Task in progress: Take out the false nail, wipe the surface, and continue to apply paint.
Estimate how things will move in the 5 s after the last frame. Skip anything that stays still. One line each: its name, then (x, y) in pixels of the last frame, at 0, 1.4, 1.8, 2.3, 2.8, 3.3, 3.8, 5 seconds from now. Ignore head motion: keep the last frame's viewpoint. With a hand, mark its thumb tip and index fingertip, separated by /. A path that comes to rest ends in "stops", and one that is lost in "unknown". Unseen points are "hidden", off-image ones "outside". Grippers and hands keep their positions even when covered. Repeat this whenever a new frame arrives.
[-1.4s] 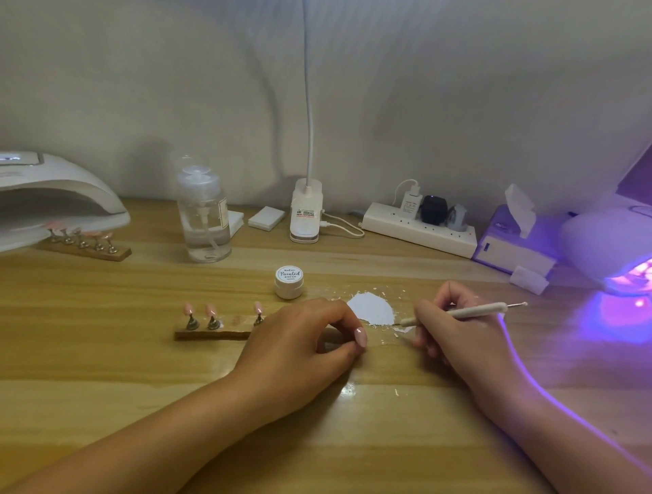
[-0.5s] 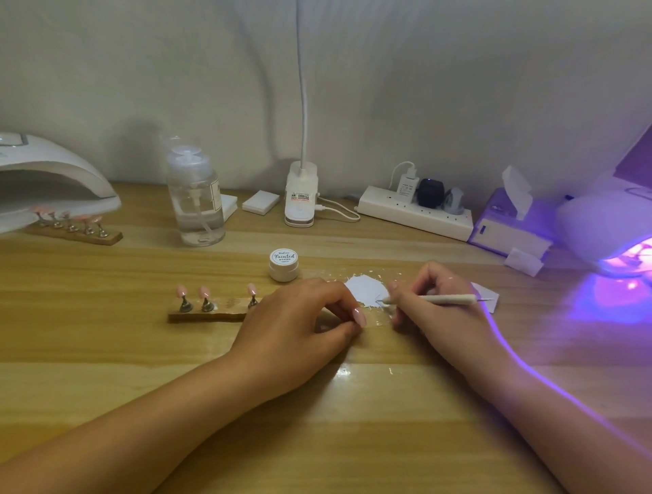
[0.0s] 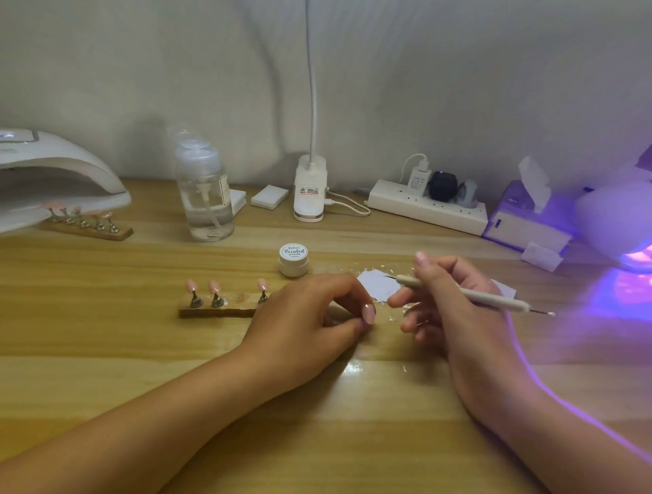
white double-ended dotting tool: (467, 294) (459, 307) (492, 300) (450, 293) (469, 290) (459, 311) (460, 310) (446, 297)
right hand: (418, 250)/(412, 271) (395, 294)/(419, 305) (423, 249)/(447, 277) (403, 273)/(426, 292) (412, 253)/(425, 266) (395, 302)/(419, 311) (395, 301)/(420, 312) (403, 278)/(426, 294)

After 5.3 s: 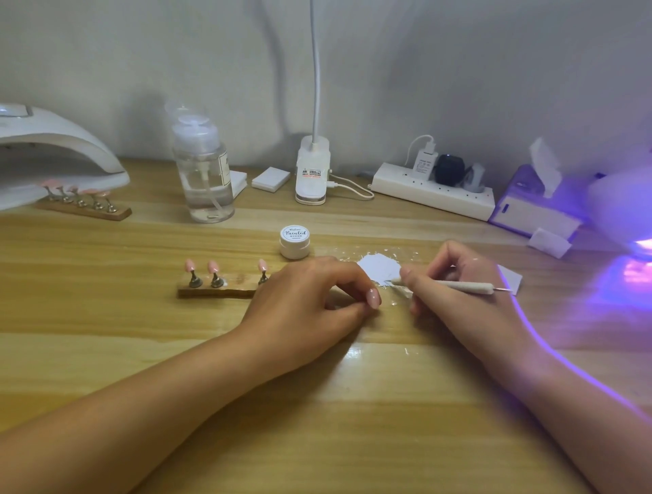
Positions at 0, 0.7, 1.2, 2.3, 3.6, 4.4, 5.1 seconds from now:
white double-ended dotting tool: (448, 285) (462, 291) (465, 289) (463, 270) (461, 222) (449, 239) (435, 264)
left hand: (375, 304)/(380, 305) (374, 305)/(377, 305) (373, 306)/(378, 307) (369, 307)/(380, 306) (362, 304)/(375, 306) (368, 302)/(374, 304) (362, 302)/(368, 302)
right hand: (402, 266)/(428, 283) (414, 283)/(441, 299) (417, 284)/(444, 299) (429, 242)/(445, 257) (454, 238)/(440, 215) (450, 232)/(492, 225) (412, 248)/(434, 270)

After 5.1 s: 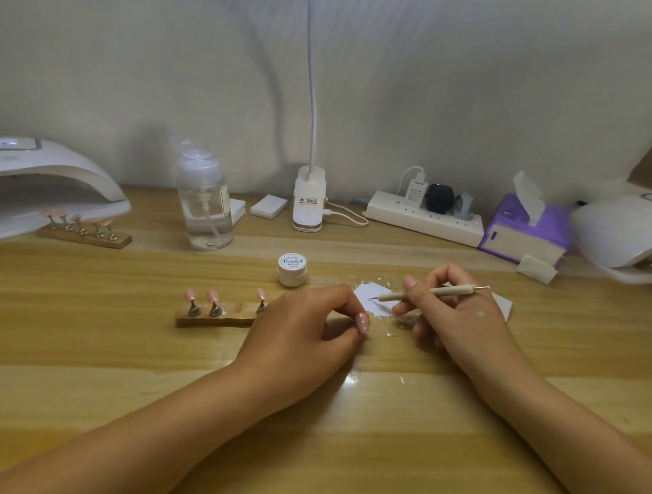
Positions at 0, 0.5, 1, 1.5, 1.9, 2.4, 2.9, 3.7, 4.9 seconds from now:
white double-ended dotting tool: (428, 292) (431, 295) (477, 305) (453, 319) (450, 319) (451, 320) (451, 320) (473, 302) (459, 308)
right hand: (405, 276)/(427, 298) (409, 280)/(427, 302) (409, 269)/(431, 288) (386, 294)/(411, 318) (385, 295)/(408, 320) (385, 294)/(409, 319) (384, 295)/(406, 318) (423, 263)/(431, 278) (401, 271)/(405, 290)

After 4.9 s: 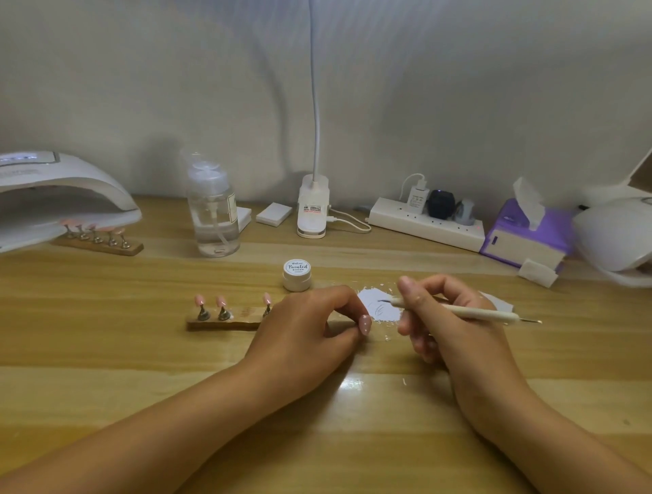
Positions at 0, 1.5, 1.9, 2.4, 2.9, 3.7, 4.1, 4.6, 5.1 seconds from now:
white double-ended dotting tool: (457, 311) (449, 322) (487, 304) (447, 309) (440, 309) (454, 324) (448, 325) (452, 323) (460, 321)
right hand: (402, 275)/(405, 294) (396, 314)/(417, 323) (434, 257)/(442, 276) (410, 296)/(428, 310) (406, 293)/(422, 311) (395, 317)/(419, 328) (388, 311)/(412, 324) (391, 305)/(413, 322) (401, 304)/(425, 320)

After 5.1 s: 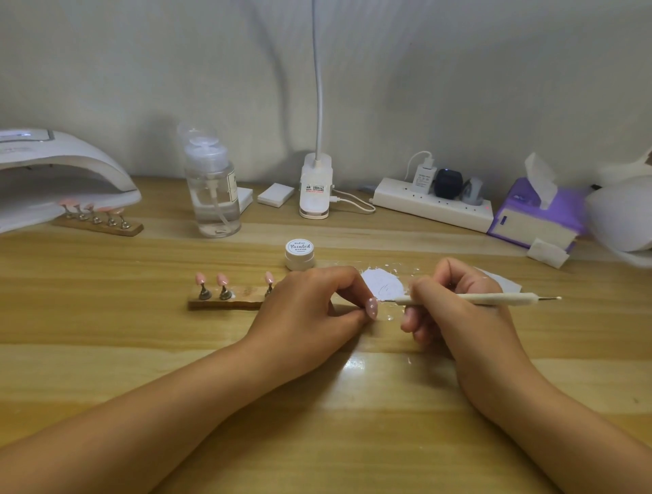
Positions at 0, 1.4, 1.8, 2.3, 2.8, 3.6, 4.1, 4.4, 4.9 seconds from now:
white double-ended dotting tool: (468, 299) (455, 301) (457, 301) (462, 299) (487, 289) (470, 284) (463, 287) stops
pink false nail with white dots: (371, 308) (371, 307) (371, 307) (371, 307) (372, 304) (286, 236) (292, 280) (292, 275) (292, 275)
left hand: (366, 312)/(374, 316) (364, 313)/(374, 315) (367, 313)/(374, 315) (367, 313)/(375, 316) (373, 307)/(377, 307) (300, 245)/(291, 240) (309, 282)/(292, 279) (291, 281)/(273, 273) (289, 287)/(268, 279)
right hand: (407, 282)/(431, 299) (396, 298)/(419, 310) (400, 296)/(421, 309) (407, 290)/(431, 304) (435, 240)/(446, 266) (424, 254)/(430, 278) (417, 259)/(423, 280) (427, 259)/(427, 265) (424, 260)/(432, 269)

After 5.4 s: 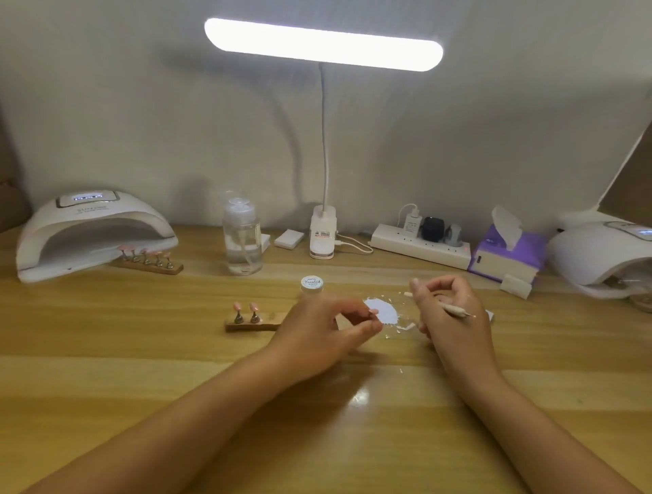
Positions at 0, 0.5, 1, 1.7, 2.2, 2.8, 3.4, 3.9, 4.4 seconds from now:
white double-ended dotting tool: (440, 305) (424, 282) (422, 282) (418, 279) (416, 276) (424, 288) (423, 274) (437, 270) (437, 303)
left hand: (381, 324)/(382, 324) (371, 320)/(375, 322) (368, 319)/(375, 323) (363, 326)/(370, 329) (365, 326)/(372, 326) (369, 326)/(375, 324) (366, 328)/(372, 328) stops
right hand: (414, 278)/(422, 287) (418, 281)/(423, 271) (415, 274)/(420, 274) (429, 273)/(410, 263) (413, 279)/(397, 274) (415, 273)/(418, 293) (412, 285)/(405, 255) (436, 272)/(434, 272) (415, 283)/(422, 300)

